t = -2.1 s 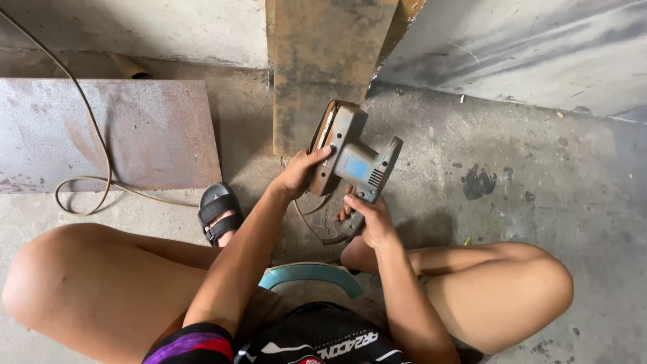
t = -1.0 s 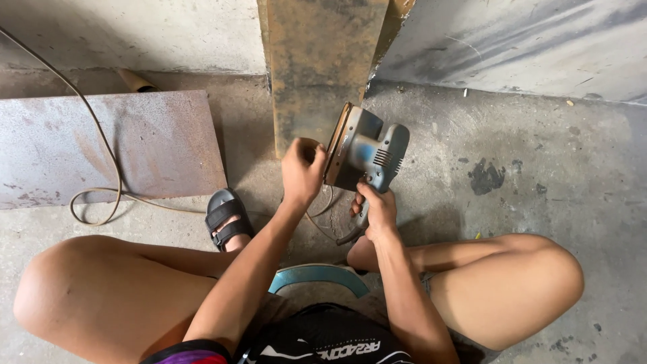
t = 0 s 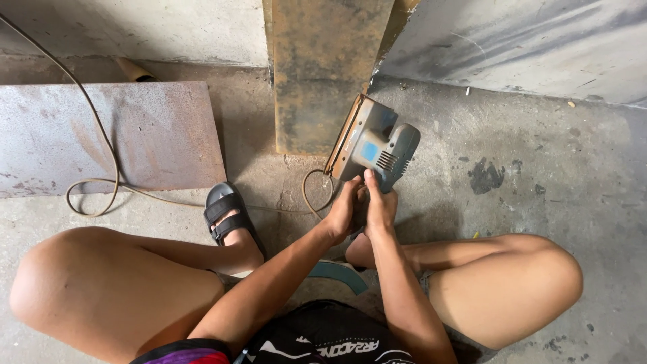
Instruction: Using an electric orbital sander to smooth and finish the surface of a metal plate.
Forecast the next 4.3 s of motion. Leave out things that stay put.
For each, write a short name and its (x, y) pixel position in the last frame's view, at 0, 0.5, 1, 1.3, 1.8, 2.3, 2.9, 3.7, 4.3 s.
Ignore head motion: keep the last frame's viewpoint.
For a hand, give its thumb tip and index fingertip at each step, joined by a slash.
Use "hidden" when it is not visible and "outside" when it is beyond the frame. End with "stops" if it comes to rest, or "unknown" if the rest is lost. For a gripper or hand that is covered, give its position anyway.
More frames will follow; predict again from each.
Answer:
left hand: (370, 167)/(384, 183) (369, 168)/(378, 186) (370, 168)/(369, 188) (370, 168)/(367, 189) (372, 179)/(366, 195) (374, 173)/(367, 194) (372, 175)/(371, 194) (375, 170)/(381, 190) (373, 148)/(377, 161)
right hand: (368, 168)/(364, 185) (391, 166)/(361, 179) (392, 175)/(362, 181) (391, 173)/(361, 180) (395, 173)/(363, 179) (394, 174)/(364, 180) (392, 173)/(359, 173) (400, 167)/(370, 171) (346, 190)/(380, 179)

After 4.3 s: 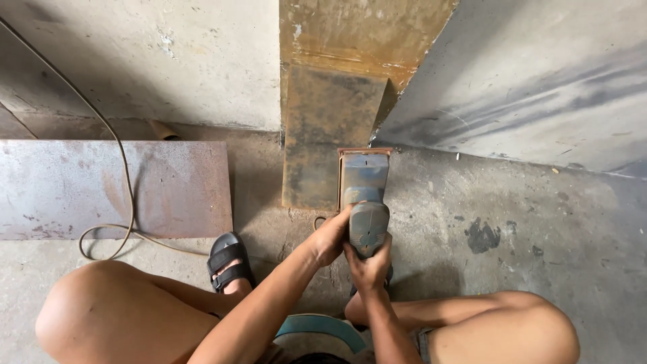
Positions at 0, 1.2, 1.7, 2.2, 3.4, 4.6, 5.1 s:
blue-grey electric orbital sander: (365, 199) (347, 126) (322, 123) (333, 118) (329, 101) (328, 108) (329, 101)
left hand: (367, 201)/(372, 214) (351, 127)/(355, 152) (321, 112)/(327, 134) (327, 122)/(330, 138) (313, 102)/(320, 114) (311, 104)/(320, 118) (311, 93)/(321, 111)
right hand: (344, 240)/(375, 231) (338, 157)/(362, 128) (326, 165)/(327, 125) (327, 158)/(327, 111) (331, 137)/(357, 114) (332, 143)/(360, 130) (332, 137)/(362, 126)

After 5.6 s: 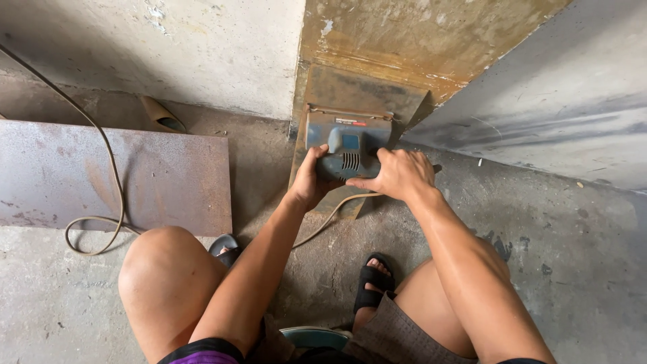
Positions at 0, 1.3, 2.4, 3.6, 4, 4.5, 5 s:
blue-grey electric orbital sander: (349, 145) (358, 133) (346, 130) (347, 141) (353, 117) (351, 126) (358, 134)
left hand: (329, 141)/(341, 152) (340, 128)/(348, 142) (325, 121)/(331, 135) (320, 131)/(327, 145) (320, 104)/(343, 121) (318, 118)/(341, 127) (329, 137)/(354, 141)
right hand: (349, 187)/(380, 168) (358, 177)/(390, 159) (343, 174)/(378, 157) (349, 182)/(378, 163) (351, 167)/(382, 147) (353, 171)/(385, 153) (356, 177)/(383, 159)

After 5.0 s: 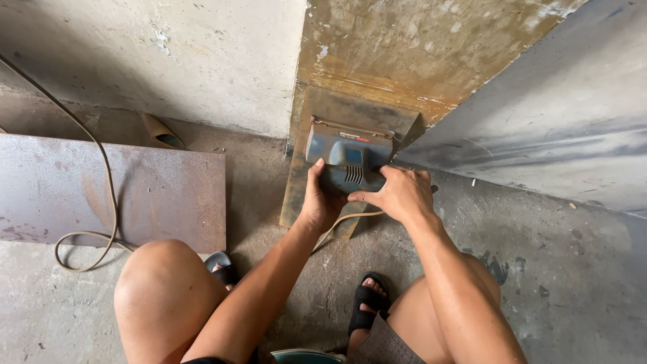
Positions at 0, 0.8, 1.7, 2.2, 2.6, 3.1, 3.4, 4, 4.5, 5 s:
blue-grey electric orbital sander: (351, 156) (361, 156) (370, 147) (359, 151) (366, 145) (360, 138) (357, 138) (371, 140) (372, 140) (356, 140)
left hand: (322, 157)/(347, 162) (338, 158)/(358, 162) (349, 145)/(364, 151) (335, 151)/(353, 155) (346, 143)/(362, 151) (332, 137)/(357, 143) (327, 137)/(354, 144) (344, 136)/(367, 146) (345, 140)/(371, 149) (325, 138)/(355, 147)
right hand: (349, 198)/(376, 180) (360, 192)/(393, 178) (372, 184)/(407, 169) (360, 187)/(394, 169) (370, 183)/(403, 165) (361, 177)/(395, 156) (357, 177)/(391, 155) (370, 179)/(403, 158) (371, 181)/(406, 157) (353, 180)/(390, 157)

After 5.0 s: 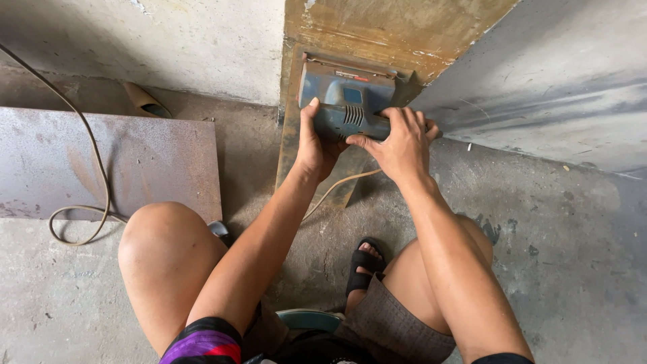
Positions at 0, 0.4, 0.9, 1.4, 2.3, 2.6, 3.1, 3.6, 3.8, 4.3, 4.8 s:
blue-grey electric orbital sander: (348, 99) (337, 107) (347, 107) (353, 105) (331, 122) (331, 111) (327, 125) (330, 136) (329, 128) (329, 136) (330, 138)
left hand: (314, 97)/(347, 108) (303, 105)/(332, 112) (316, 104)/(331, 112) (324, 100)/(343, 109) (301, 120)/(324, 128) (303, 106)/(325, 117) (302, 122)/(322, 131) (305, 137)/(322, 141) (303, 128)/(323, 131) (303, 136)/(321, 142) (304, 141)/(322, 147)
right hand: (345, 142)/(383, 117) (340, 149)/(374, 122) (374, 154)/(380, 123) (389, 148)/(387, 117) (360, 158)/(372, 145) (355, 152)/(372, 138) (354, 166)/(367, 155) (355, 175)/(365, 163) (355, 166)/(366, 156) (354, 174)/(363, 166) (353, 180)/(363, 168)

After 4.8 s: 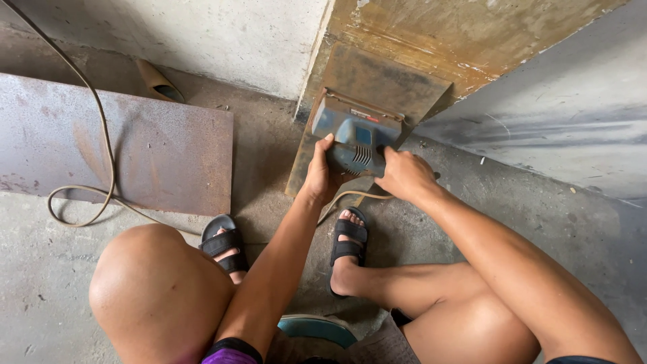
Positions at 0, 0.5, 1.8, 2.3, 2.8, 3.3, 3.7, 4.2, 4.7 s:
blue-grey electric orbital sander: (357, 134) (357, 123) (364, 117) (364, 114) (359, 129) (357, 136) (361, 119) (356, 129) (354, 148)
left hand: (330, 135)/(346, 143) (331, 119)/(348, 128) (338, 114)/(353, 125) (338, 106)/(355, 117) (333, 127)/(349, 135) (330, 135)/(345, 144) (333, 117)/(348, 128) (329, 126)/(345, 136) (329, 146)/(344, 154)
right hand: (376, 180)/(387, 168) (376, 173)/(383, 145) (383, 161)/(391, 146) (387, 157)/(394, 136) (380, 174)/(385, 155) (376, 180)/(380, 159) (380, 165)/(387, 145) (375, 172)/(381, 151) (371, 189)/(377, 169)

